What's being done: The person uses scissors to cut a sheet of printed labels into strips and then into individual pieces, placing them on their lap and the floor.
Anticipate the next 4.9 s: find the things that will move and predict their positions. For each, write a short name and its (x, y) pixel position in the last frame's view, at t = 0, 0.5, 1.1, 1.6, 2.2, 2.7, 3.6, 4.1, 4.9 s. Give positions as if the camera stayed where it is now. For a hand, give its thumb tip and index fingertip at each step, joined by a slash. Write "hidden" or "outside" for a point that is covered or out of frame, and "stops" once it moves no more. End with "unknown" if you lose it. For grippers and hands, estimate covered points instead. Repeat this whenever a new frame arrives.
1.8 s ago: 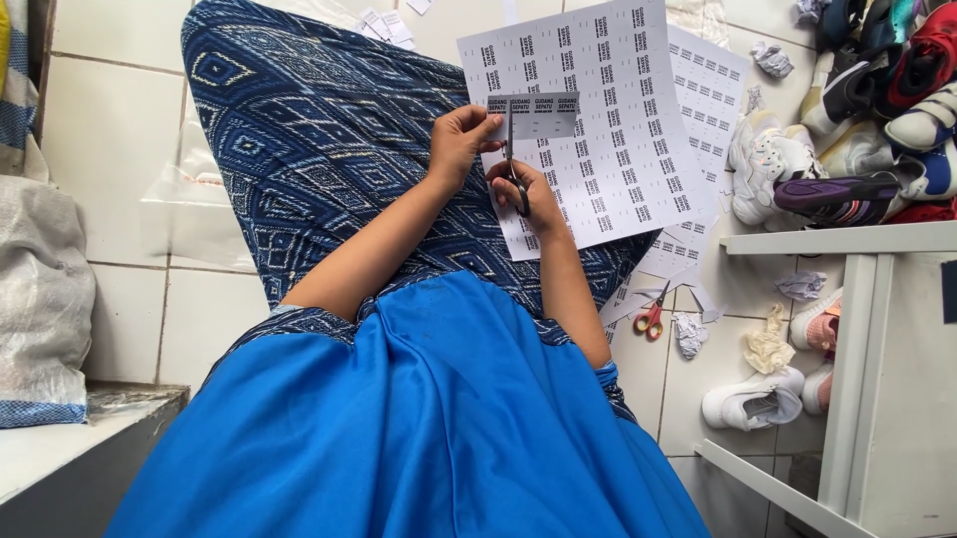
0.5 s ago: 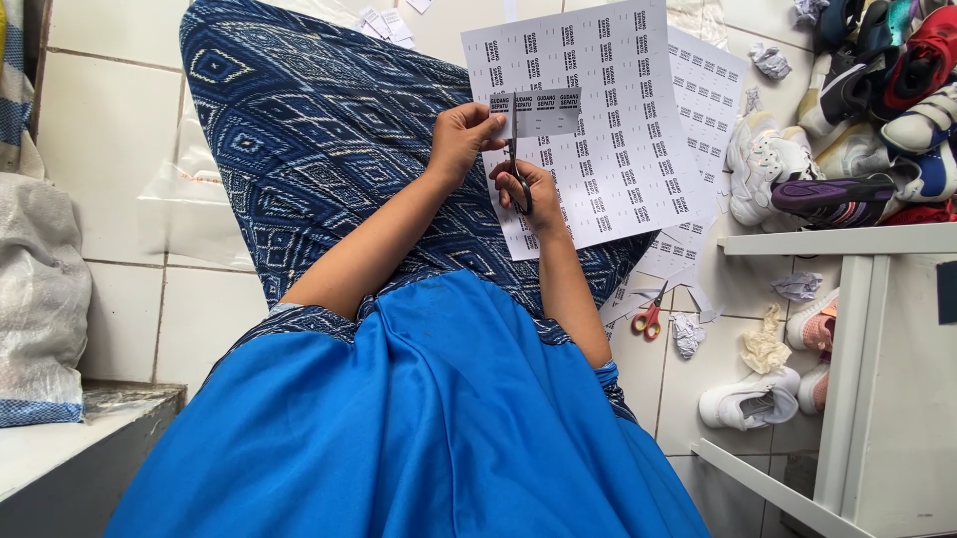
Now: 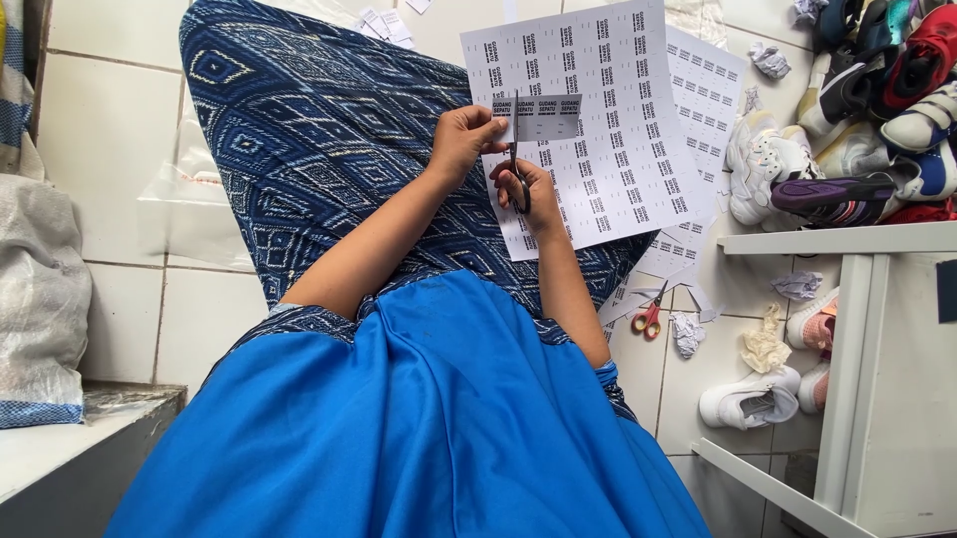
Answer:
black-handled scissors: (514, 161) (515, 160) (521, 158) stops
printed label strip: (538, 118) (540, 118) (536, 128) (536, 128) (536, 128) (525, 134) (522, 130) (521, 128) (520, 100)
small cut label: hidden hidden (509, 124) (420, 9) hidden hidden hidden hidden hidden
left hand: (505, 121)/(505, 120) (510, 124)/(508, 126) (513, 129)/(511, 132) (421, 20)/(430, 19) (521, 147)/(514, 101) (510, 158)/(503, 121) (501, 152)/(508, 110) (500, 154)/(508, 108) (498, 120)/(496, 76)
right hand: (499, 168)/(495, 175) (500, 165)/(497, 174) (503, 162)/(502, 170) (508, 173)/(501, 164) (516, 172)/(509, 160) (502, 173)/(500, 165) stops

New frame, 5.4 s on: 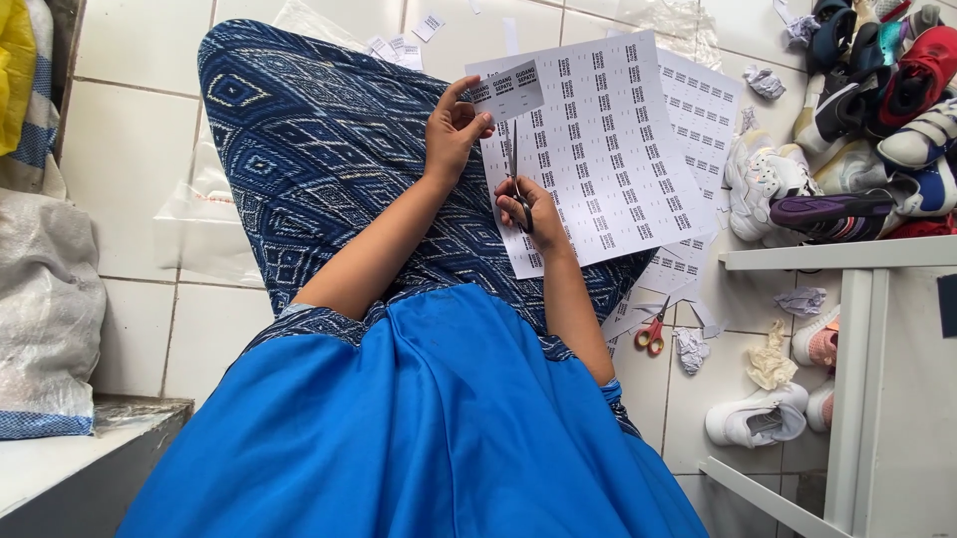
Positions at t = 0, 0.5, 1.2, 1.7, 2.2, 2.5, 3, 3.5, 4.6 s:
printed label strip: (508, 93) (523, 125) (527, 129) (528, 131) (529, 131) (528, 132) (534, 142) (535, 144) (545, 148)
left hand: (491, 116)/(480, 79) (506, 139)/(500, 103) (510, 145)/(505, 111) (510, 147)/(507, 112) (511, 146)/(508, 111) (512, 146)/(508, 112) (513, 155)/(514, 118) stops
right hand: (495, 198)/(497, 192) (499, 193)/(493, 188) (506, 190)/(494, 185) (507, 189)/(495, 184) (504, 187)/(497, 189) (501, 189)/(500, 192) (507, 181)/(505, 188) stops

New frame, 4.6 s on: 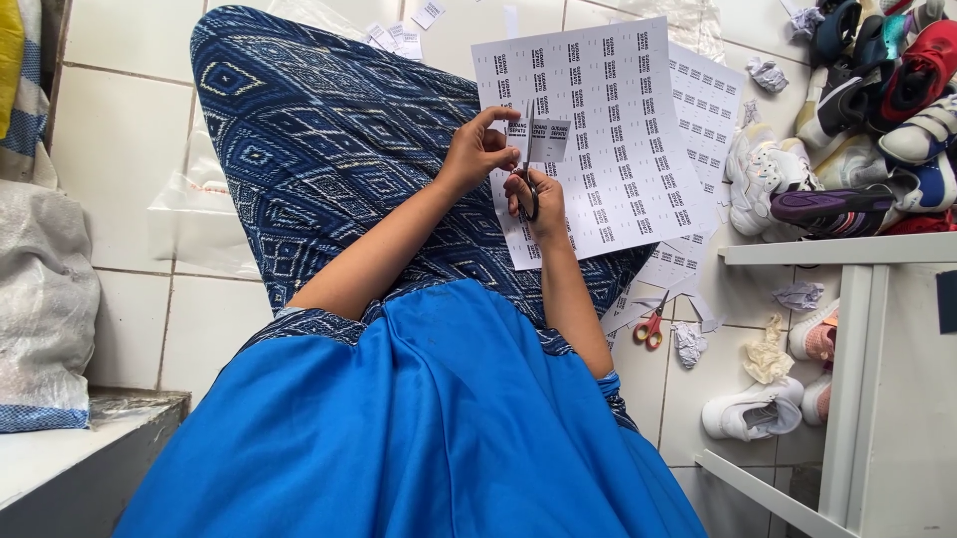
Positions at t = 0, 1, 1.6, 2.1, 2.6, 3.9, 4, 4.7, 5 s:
black-handled scissors: (528, 169) (533, 164) (552, 165) (551, 165) (538, 173) (546, 166) (539, 166) (525, 176) (527, 177)
printed label strip: (547, 140) (534, 144) (533, 145) (525, 131) (505, 104) (505, 107) (506, 107) (524, 122) (525, 127)
left hand: (515, 152)/(520, 115) (438, 34)/outside (541, 166)/(528, 136) (509, 134)/(523, 113) (494, 106)/(491, 94) (495, 120)/(486, 81) (497, 121)/(489, 82) (516, 134)/(510, 94) (519, 139)/(514, 100)
right hand: (510, 171)/(508, 182) (515, 180)/(509, 172) (538, 175)/(527, 169) (531, 177)/(524, 170) (514, 185)/(512, 174) (531, 187)/(525, 147) (523, 190)/(520, 150) (513, 192)/(502, 181) (514, 188)/(501, 178)

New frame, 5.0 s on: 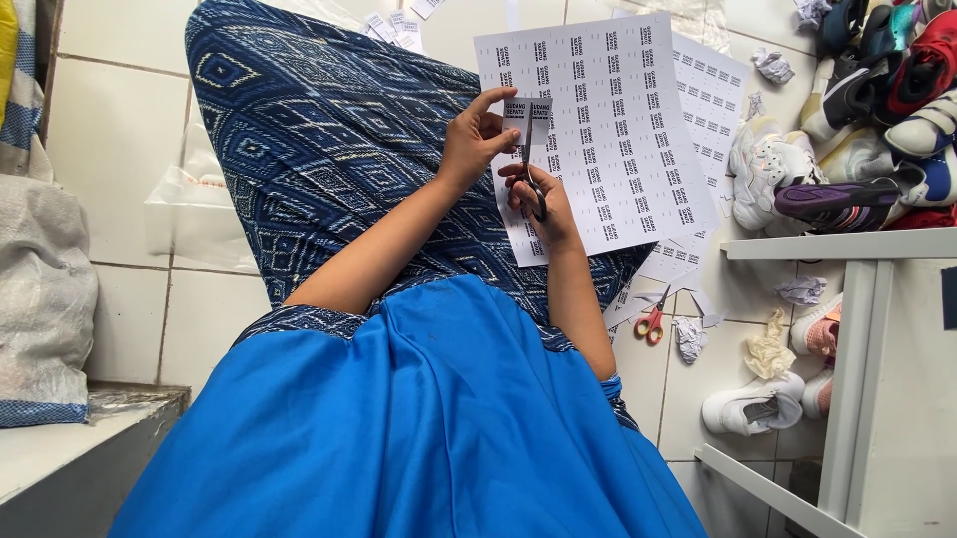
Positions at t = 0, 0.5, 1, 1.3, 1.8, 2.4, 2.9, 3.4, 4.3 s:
black-handled scissors: (528, 170) (528, 170) (528, 168) (527, 168) (528, 168) (530, 166) (530, 166) (532, 166) (561, 163)
printed label strip: (526, 120) (527, 120) (528, 120) (527, 119) (530, 126) (533, 133) stops
left hand: (520, 132)/(515, 92) (520, 133)/(517, 95) (522, 132)/(516, 91) (522, 132)/(516, 94) (525, 138)/(520, 105) (528, 145)/(525, 112) (526, 145)/(525, 113) (524, 150)/(526, 114) (525, 162)/(544, 127)
right hand: (515, 183)/(502, 172) (516, 182)/(502, 172) (512, 180)/(503, 177) (510, 180)/(505, 182) (510, 178)/(506, 180) (513, 175)/(507, 183) (510, 175)/(509, 184) (513, 172)/(512, 180) (542, 174)/(536, 160)

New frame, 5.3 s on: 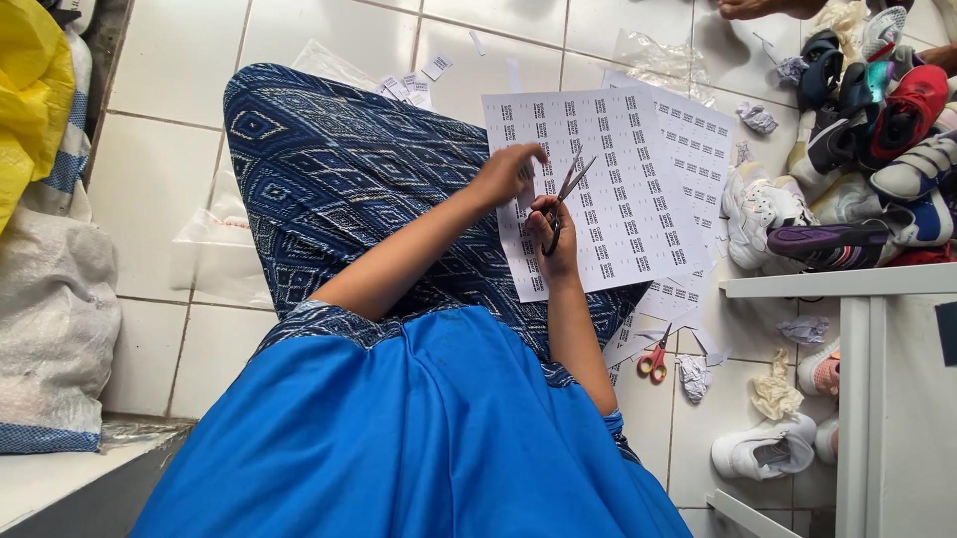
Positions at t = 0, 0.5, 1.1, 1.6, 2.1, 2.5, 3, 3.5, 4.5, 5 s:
black-handled scissors: (559, 205) (559, 205) (559, 206) (557, 205) (559, 204) (553, 201) (544, 186) (539, 180) (526, 139) (528, 126)
printed label sheet: (591, 190) (591, 190) (591, 190) (586, 192) (589, 191) (589, 188) (580, 178) (551, 153) (544, 124) (547, 119)
printed label strip: (526, 170) (408, 39) hidden hidden hidden hidden hidden hidden hidden hidden
left hand: (524, 182)/(543, 161) (427, 45)/(410, 26) (533, 191)/(525, 132) (478, 148)/(481, 107) (473, 73)/(464, 54) (506, 144)/(491, 107) (504, 183)/(505, 165) (477, 148)/(482, 137) (468, 126)/(472, 115) (474, 166)/(480, 138)
right hand: (534, 210)/(537, 203) (532, 214)/(536, 207) (532, 214)/(535, 209) (527, 215)/(534, 209) (529, 214)/(535, 207) (523, 212)/(530, 206) (511, 196)/(522, 181) (511, 196)/(522, 165) (505, 155)/(508, 132) (505, 152)/(511, 127)

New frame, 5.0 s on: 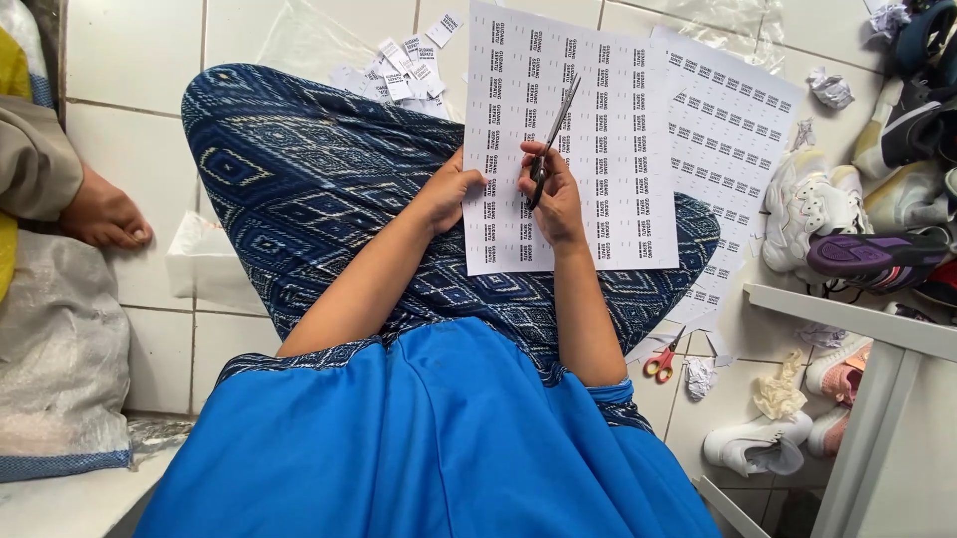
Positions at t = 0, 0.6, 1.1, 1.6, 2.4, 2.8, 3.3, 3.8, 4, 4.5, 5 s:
black-handled scissors: (549, 146) (559, 150) (560, 154) (568, 145) (517, 162) (521, 160) (518, 143) (516, 140) (515, 141) (519, 147) (521, 151)
printed label sheet: (571, 145) (574, 107) (569, 115) (578, 23) (515, 24) (517, 19) (522, 15) (524, 20) (523, 20) (529, 22) (539, 17)
left hand: (484, 180)/(491, 144) (488, 139)/(489, 106) (486, 174)/(492, 124) (483, 55)/(483, 29) (463, 76)/(461, 75) (470, 77)/(466, 69) (478, 104)/(470, 62) (484, 114)/(477, 71) (484, 116)/(476, 73) (485, 121)/(477, 80) (488, 126)/(470, 84)
right hand: (519, 180)/(528, 144) (532, 194)/(535, 145) (533, 179)/(535, 151) (551, 175)/(539, 154) (516, 167)/(502, 182) (520, 166)/(504, 180) (513, 146)/(503, 161) stops

